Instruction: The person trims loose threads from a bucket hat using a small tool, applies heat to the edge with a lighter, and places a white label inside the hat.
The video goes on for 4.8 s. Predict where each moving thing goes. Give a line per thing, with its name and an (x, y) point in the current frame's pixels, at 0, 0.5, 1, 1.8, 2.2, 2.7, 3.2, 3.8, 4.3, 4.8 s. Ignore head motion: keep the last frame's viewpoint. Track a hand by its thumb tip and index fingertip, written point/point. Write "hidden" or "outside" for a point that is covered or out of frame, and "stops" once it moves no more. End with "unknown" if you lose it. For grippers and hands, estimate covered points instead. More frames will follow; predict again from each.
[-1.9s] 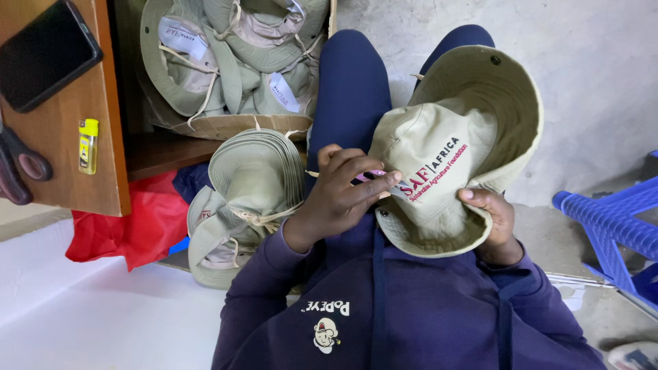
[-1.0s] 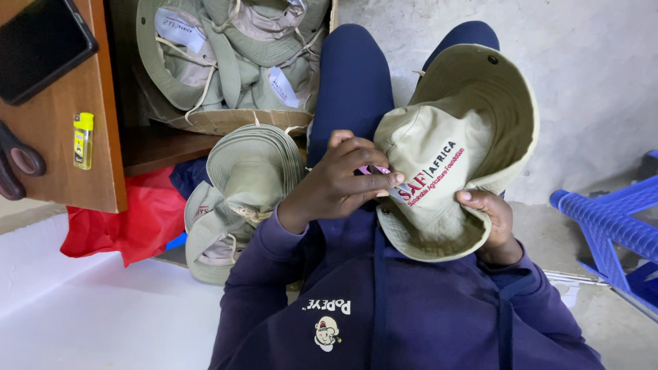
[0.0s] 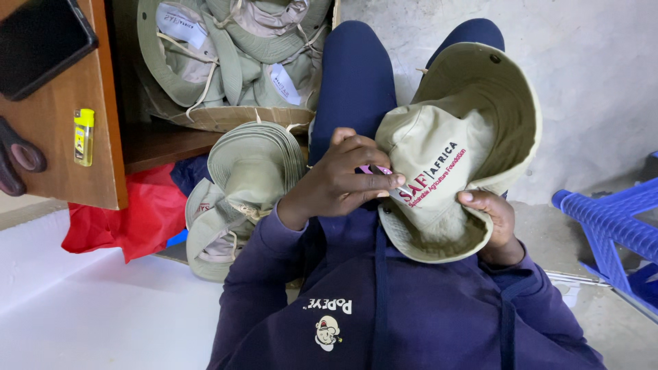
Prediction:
small pink thread snips: (380, 172) (380, 171) (380, 175) (380, 197) (389, 203) (394, 207) (389, 202) (390, 205) (392, 208) (380, 207)
left hand: (390, 193)/(398, 185) (391, 192)/(396, 186) (387, 189)/(394, 184) (390, 206)/(394, 190) (397, 209)/(401, 189) (403, 211)/(408, 193) (393, 209)/(396, 192) (395, 210)/(403, 197) (399, 213)/(404, 196) (393, 209)/(397, 191)
right hand: (461, 195)/(438, 183) (458, 194)/(434, 181) (460, 196)/(444, 182) (467, 192)/(450, 181) (467, 191)/(448, 183) (477, 191)/(462, 185) (485, 193)/(471, 189) (476, 194)/(461, 191) (473, 197)/(459, 193) (478, 197)/(465, 194)

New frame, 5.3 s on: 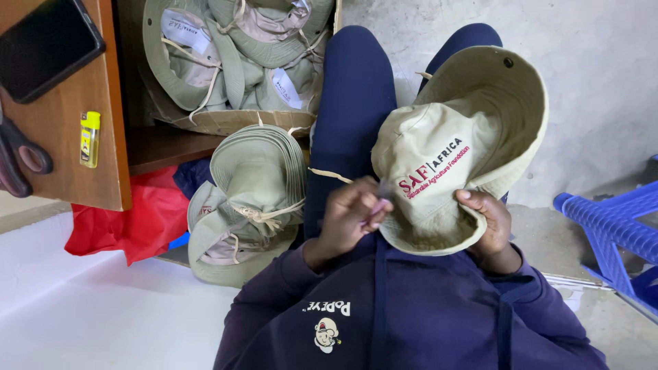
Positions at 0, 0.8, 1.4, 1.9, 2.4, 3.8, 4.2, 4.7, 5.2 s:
small pink thread snips: (378, 201) (388, 200) (381, 213) (384, 207) (386, 202) hidden (350, 184) (378, 177) (372, 177)
left hand: (374, 197)/(385, 199) (395, 206)/(398, 190) (390, 223)/(398, 196) (370, 191)/(388, 169) (407, 200)/(409, 196) (391, 199)/(403, 196) (376, 180)/(370, 158) (374, 187)/(403, 177) (389, 193)/(396, 173)
right hand: (470, 199)/(455, 192) (466, 196)/(448, 189) (464, 197)/(442, 185) (473, 200)/(449, 185) (454, 205)/(446, 180) (451, 202)/(443, 178) (451, 203)/(445, 177) stops

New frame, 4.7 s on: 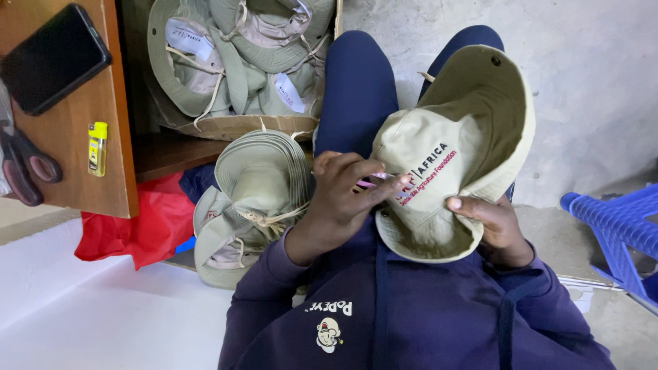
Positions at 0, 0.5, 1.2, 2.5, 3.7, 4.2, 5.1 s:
left hand: (377, 191)/(406, 181) (392, 197)/(399, 177) (391, 196)/(398, 179) (388, 197)/(396, 181) (389, 187)/(398, 182) (392, 190)/(400, 182) (395, 194)/(403, 178)
right hand: (457, 202)/(453, 172) (457, 203)/(449, 174) (457, 201)/(448, 174) (460, 200)/(450, 176) (457, 200)/(450, 175) (455, 199)/(446, 176) (441, 200)/(438, 171)

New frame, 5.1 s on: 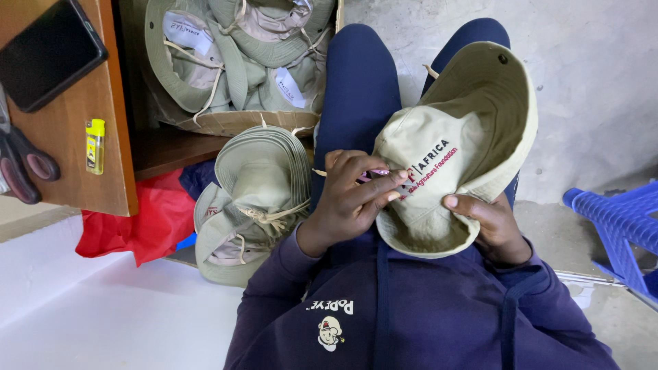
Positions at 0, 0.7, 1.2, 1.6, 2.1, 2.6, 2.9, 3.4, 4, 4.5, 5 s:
right hand: (443, 198)/(440, 168) (446, 198)/(442, 168) (452, 200)/(442, 178) (452, 203)/(445, 177) (454, 200)/(447, 175) (450, 206)/(439, 178) (450, 215)/(441, 190) (438, 218)/(428, 189) (436, 216)/(430, 183) (432, 217)/(428, 184) (434, 213)/(430, 180)

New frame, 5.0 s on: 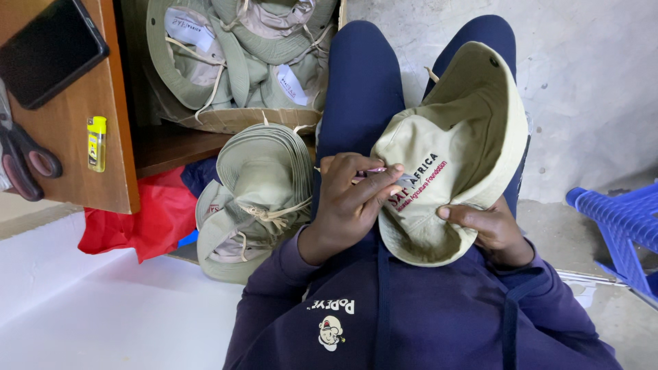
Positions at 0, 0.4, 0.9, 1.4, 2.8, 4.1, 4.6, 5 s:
khaki embroidered bucket hat: (448, 155) (448, 154) (449, 155) (447, 156) (445, 157) (448, 158) (446, 142) (435, 144)
right hand: (437, 212)/(432, 180) (438, 211)/(433, 180) (435, 213)/(432, 178) (437, 216)/(433, 182) (431, 216)/(428, 181) (441, 221)/(435, 194) (463, 206)/(461, 191) (464, 206)/(459, 186)

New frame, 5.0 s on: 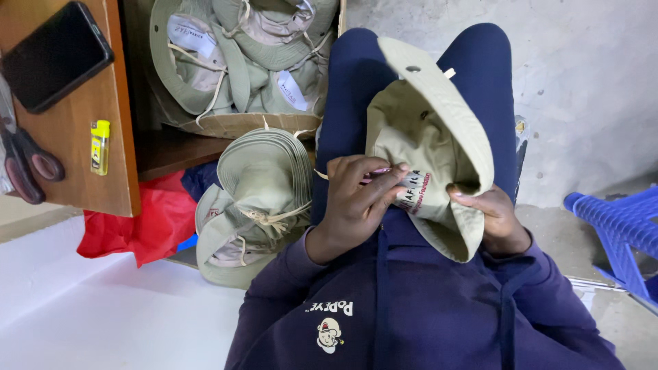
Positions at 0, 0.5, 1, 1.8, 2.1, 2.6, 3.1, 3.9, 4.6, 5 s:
khaki embroidered bucket hat: (432, 151) (435, 148) (434, 149) (434, 147) (433, 146) (434, 147) (430, 150) (447, 152) (447, 138) (451, 137)
small pink thread snips: (382, 173) (381, 183) (381, 183) (383, 177) (384, 178) (381, 180) (381, 181) (397, 197) (404, 158) (404, 158)
left hand: (403, 189)/(406, 171) (397, 192)/(397, 174) (394, 192)/(396, 174) (395, 185)/(396, 173) (396, 182)/(399, 174) (397, 189)/(397, 173) (395, 191)/(396, 174) (413, 210)/(416, 192) (416, 171)/(420, 151) (416, 170)/(422, 150)
right hand: (461, 212)/(455, 192) (461, 203)/(458, 179) (471, 205)/(472, 182) (470, 195)/(473, 168) (442, 183)/(446, 148) (442, 185)/(446, 150) (446, 187)/(451, 153) (474, 196)/(472, 160) (474, 175)/(465, 142) (474, 175)/(465, 145)

